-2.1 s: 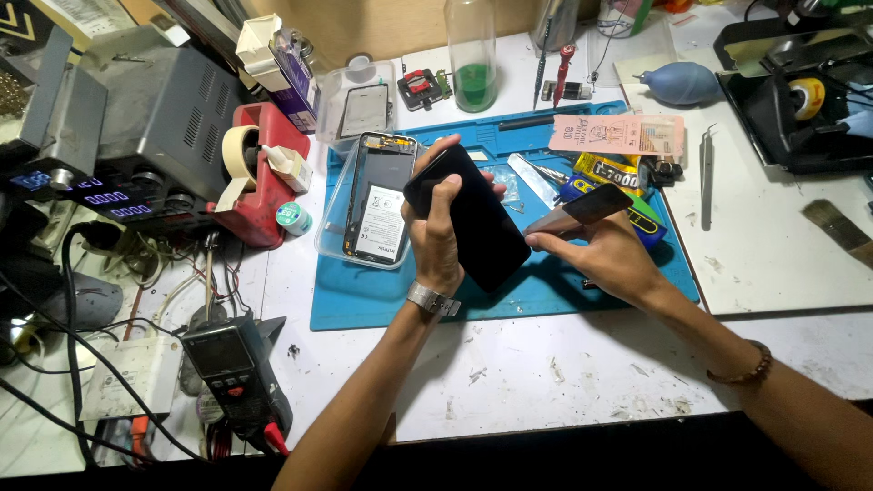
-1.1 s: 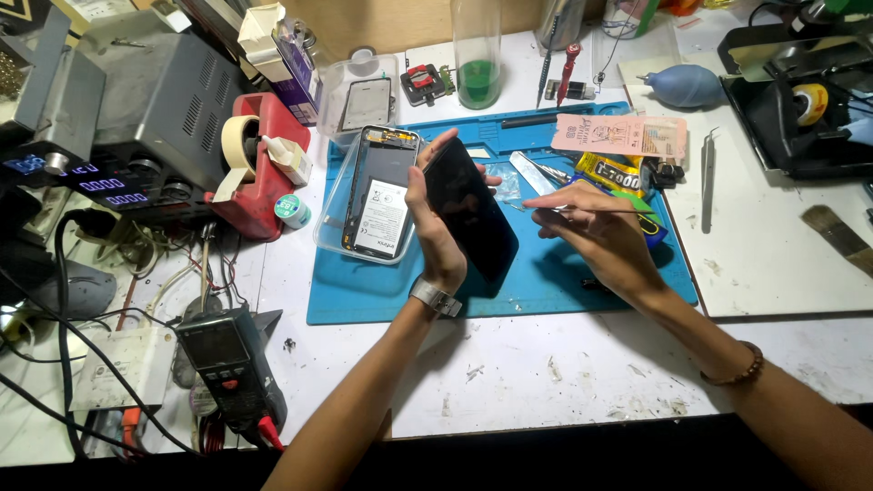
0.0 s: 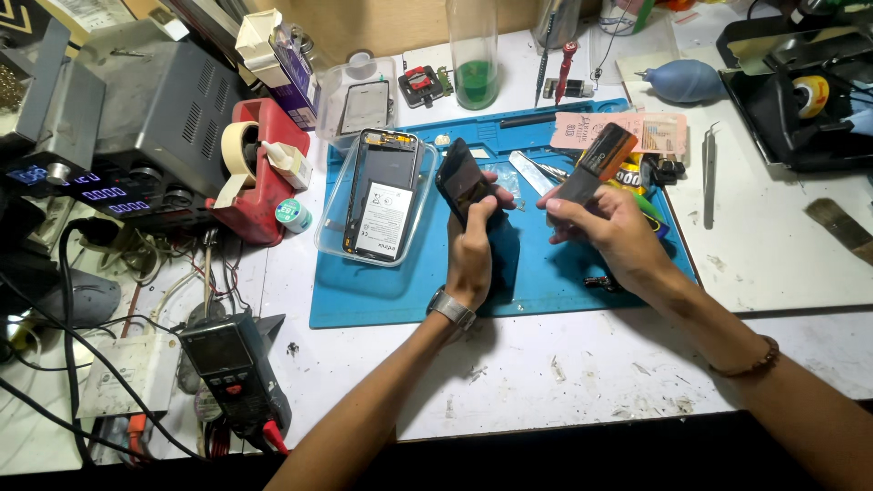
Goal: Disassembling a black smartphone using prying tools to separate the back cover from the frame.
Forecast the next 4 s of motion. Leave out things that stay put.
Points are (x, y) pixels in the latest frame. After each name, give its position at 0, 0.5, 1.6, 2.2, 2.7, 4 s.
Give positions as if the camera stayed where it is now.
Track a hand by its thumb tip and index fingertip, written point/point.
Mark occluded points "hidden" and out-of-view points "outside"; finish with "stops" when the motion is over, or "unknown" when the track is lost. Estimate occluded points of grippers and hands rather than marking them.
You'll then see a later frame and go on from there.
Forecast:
black smartphone: (473, 198) (517, 224) (515, 270) (519, 271) (516, 275) (517, 279)
flat metal pry tool with dark handle: (591, 168) (587, 172) (624, 177) (615, 178) (605, 190) (603, 188)
left hand: (485, 196)/(496, 179) (573, 239)/(538, 177) (515, 196)/(572, 256) (521, 203)/(573, 262) (514, 206)/(570, 275) (560, 282)/(565, 274)
right hand: (548, 203)/(541, 200) (567, 189)/(556, 204) (561, 195)/(562, 181) (557, 202)/(553, 199) (556, 205)/(556, 200) (548, 208)/(545, 202)

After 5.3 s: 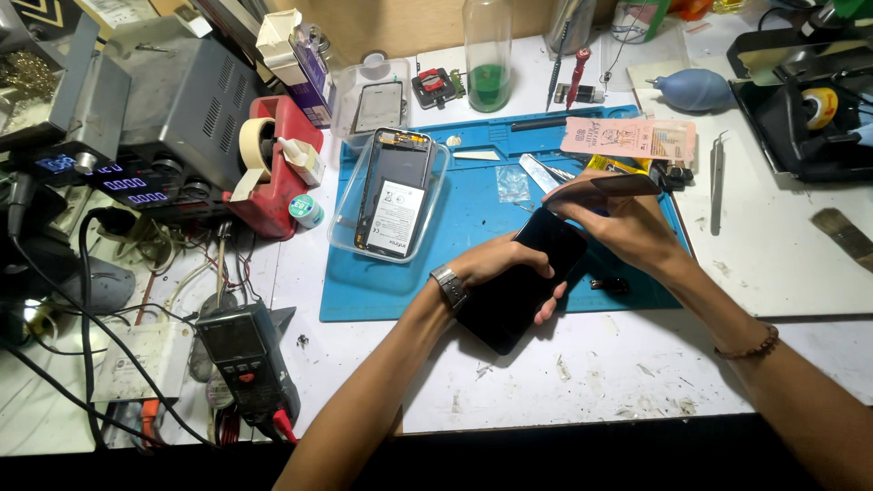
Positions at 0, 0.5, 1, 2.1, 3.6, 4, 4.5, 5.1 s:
black smartphone: (522, 280) (523, 283) (526, 284) (525, 276) (525, 282) (533, 261) (503, 226) (499, 230)
flat metal pry tool with dark handle: (602, 188) (595, 191) (603, 195) (614, 196) (612, 178) (657, 159) (593, 203) (587, 217)
left hand: (579, 285)/(575, 271) (573, 287)/(570, 272) (576, 290)/(575, 275) (588, 277)/(577, 266) (578, 287)/(569, 276) (566, 244)/(573, 233) (508, 194)/(510, 162) (500, 187)/(496, 175)
right hand: (554, 204)/(545, 202) (556, 201)/(541, 203) (558, 198)/(546, 204) (563, 208)/(557, 204) (551, 205)/(554, 197) (575, 148)/(580, 152) (549, 212)/(555, 198) (540, 225)/(536, 214)

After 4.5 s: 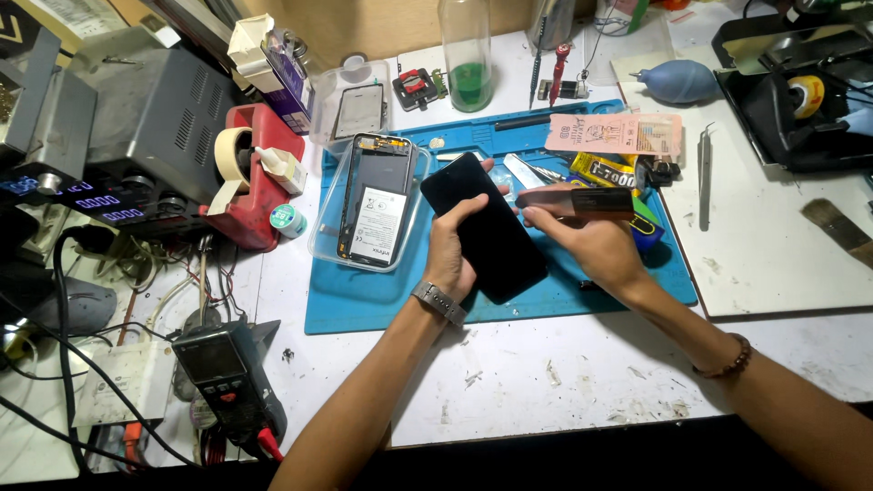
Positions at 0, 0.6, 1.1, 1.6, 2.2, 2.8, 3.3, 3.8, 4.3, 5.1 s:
black smartphone: (486, 229) (482, 233) (479, 235) (479, 236) (480, 237) (480, 235) (507, 244) (510, 234) (516, 256) (524, 263)
flat metal pry tool with dark handle: (577, 202) (571, 217) (566, 222) (568, 227) (569, 224) (566, 228) (593, 217) (608, 203) stops
left hand: (489, 197)/(490, 163) (480, 189)/(477, 177) (460, 175)/(455, 150) (449, 174)/(449, 152) (441, 176)/(459, 167) (439, 178)/(461, 169) (479, 187)/(501, 169) (482, 202)/(509, 149) (468, 219)/(539, 196) (464, 222)/(555, 225)
right hand: (532, 212)/(539, 198) (524, 226)/(520, 215) (519, 230)/(520, 224) (513, 232)/(515, 225) (518, 229)/(523, 228) (522, 224)/(518, 221) (530, 194)/(538, 192) (534, 190)/(538, 192) (536, 196)/(539, 202) (542, 191)/(545, 207)

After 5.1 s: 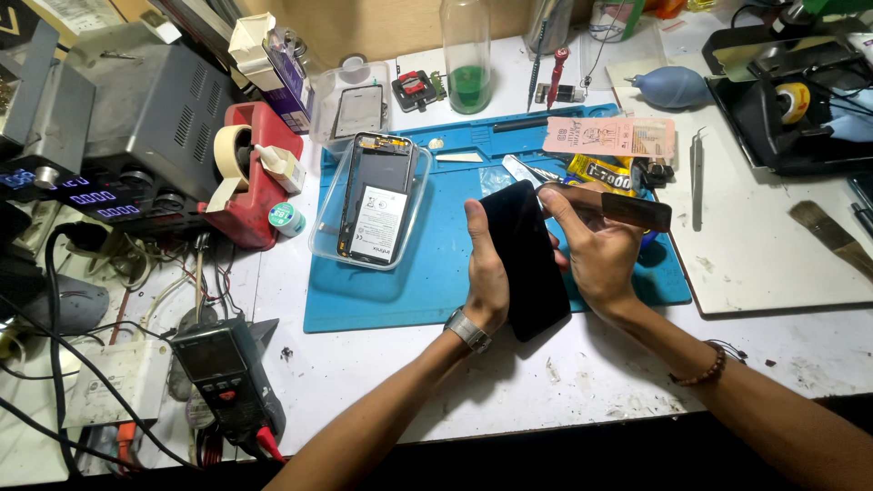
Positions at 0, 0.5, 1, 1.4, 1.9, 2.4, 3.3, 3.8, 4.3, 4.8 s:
black smartphone: (524, 261) (514, 251) (503, 245) (510, 250) (507, 251) (508, 252) (516, 265) (515, 268) (517, 275) (522, 276)
flat metal pry tool with dark handle: (606, 206) (605, 184) (626, 171) (629, 182) (632, 174) (631, 178) (609, 205) (608, 192) (608, 183) (601, 163)
left hand: (466, 219)/(554, 224) (451, 194)/(549, 208) (448, 178)/(533, 214) (475, 179)/(550, 221) (487, 171)/(546, 218) (484, 176)/(549, 218) (476, 189)/(558, 238) (479, 189)/(558, 244) (484, 192)/(560, 263) (498, 204)/(570, 254)
right hand: (543, 190)/(545, 206) (540, 175)/(540, 201) (567, 170)/(564, 177) (556, 174)/(556, 168) (558, 184)/(555, 178) (558, 189)/(557, 181) (544, 198)/(545, 190) (546, 195)/(544, 190) (555, 201)/(552, 195) (548, 202)/(547, 194)

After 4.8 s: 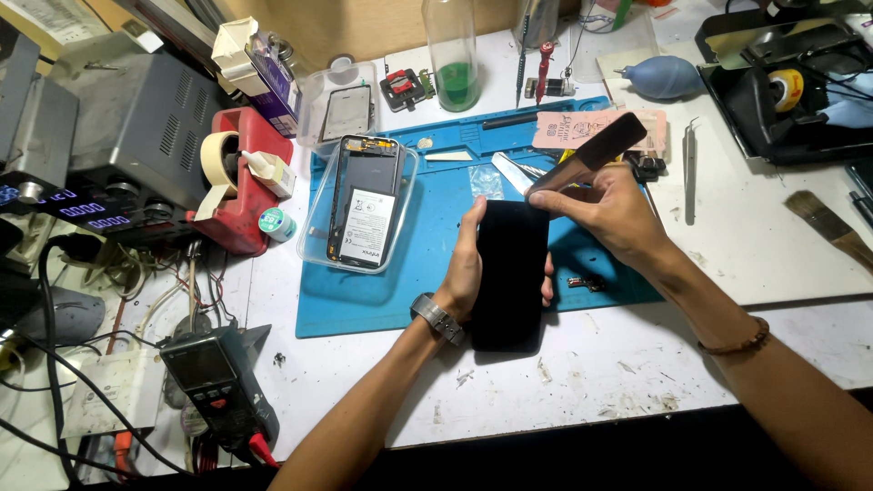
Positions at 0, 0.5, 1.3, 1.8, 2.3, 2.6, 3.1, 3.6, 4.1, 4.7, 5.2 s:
black smartphone: (510, 276) (500, 270) (497, 277) (498, 280) (498, 285) (502, 285) (514, 259) (531, 250) (512, 251) (523, 250) (520, 254)
flat metal pry tool with dark handle: (588, 158) (599, 154) (585, 177) (579, 188) (586, 177) (596, 171) (647, 217) (644, 196) (664, 236) (656, 226) (663, 251)
left hand: (483, 203)/(558, 252) (479, 193)/(547, 252) (494, 200)/(541, 258) (486, 198)/(544, 269) (537, 273)/(542, 264) (554, 292)/(548, 276) (539, 265)/(541, 262) (557, 250)/(512, 205) (560, 252)/(527, 233) (572, 259)/(550, 252) (570, 264)/(534, 248)
right hand: (535, 199)/(534, 191) (543, 188)/(537, 183) (527, 202)/(527, 197) (527, 199)/(534, 203) (533, 208)/(530, 201) (541, 211)/(540, 203) (556, 233)/(550, 222) (558, 228)/(557, 196) (558, 243)/(563, 230) (560, 233)/(560, 228) (562, 247)/(556, 234)

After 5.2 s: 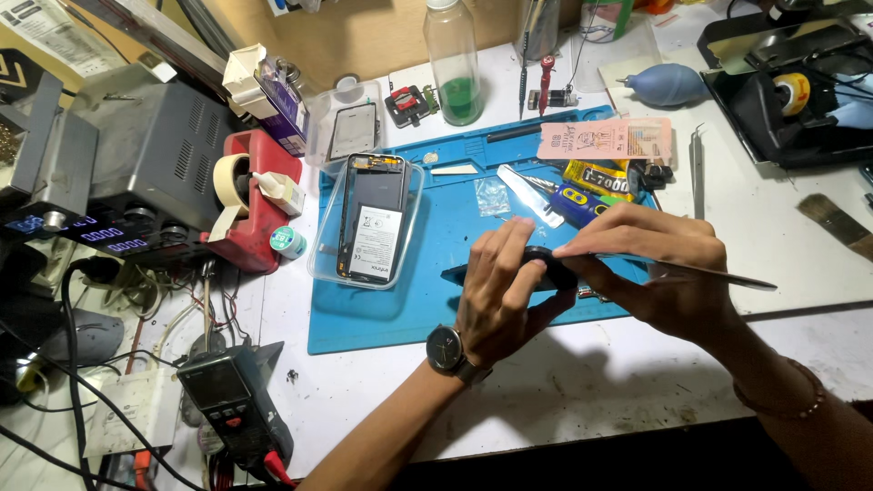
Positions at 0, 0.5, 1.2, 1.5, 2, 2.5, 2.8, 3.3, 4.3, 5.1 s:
black smartphone: (525, 271) (530, 274) (515, 246) (492, 223) (473, 242) (508, 271) (509, 275) (504, 269) (489, 262) (469, 258)
flat metal pry tool with dark handle: (668, 267) (674, 270) (713, 242) (665, 231) (612, 212) (615, 221) (622, 220) (628, 241) (589, 249) (555, 256)
left hand: (577, 280)/(539, 265) (581, 298)/(544, 273) (557, 256)/(480, 209) (507, 214)/(481, 196) (471, 200)/(477, 190) (458, 206)/(547, 238) (452, 215)/(535, 198) (448, 245)/(524, 197) (450, 232)/(499, 189) (411, 212)/(450, 174)
right hand: (567, 264)/(560, 251) (567, 272)/(561, 260) (622, 213)/(621, 208) (589, 207)/(589, 191) (542, 217)/(547, 172) (545, 219)/(550, 202) (550, 218)/(555, 205) (542, 225)/(550, 208) (523, 229)/(532, 226) (518, 273)/(532, 281)

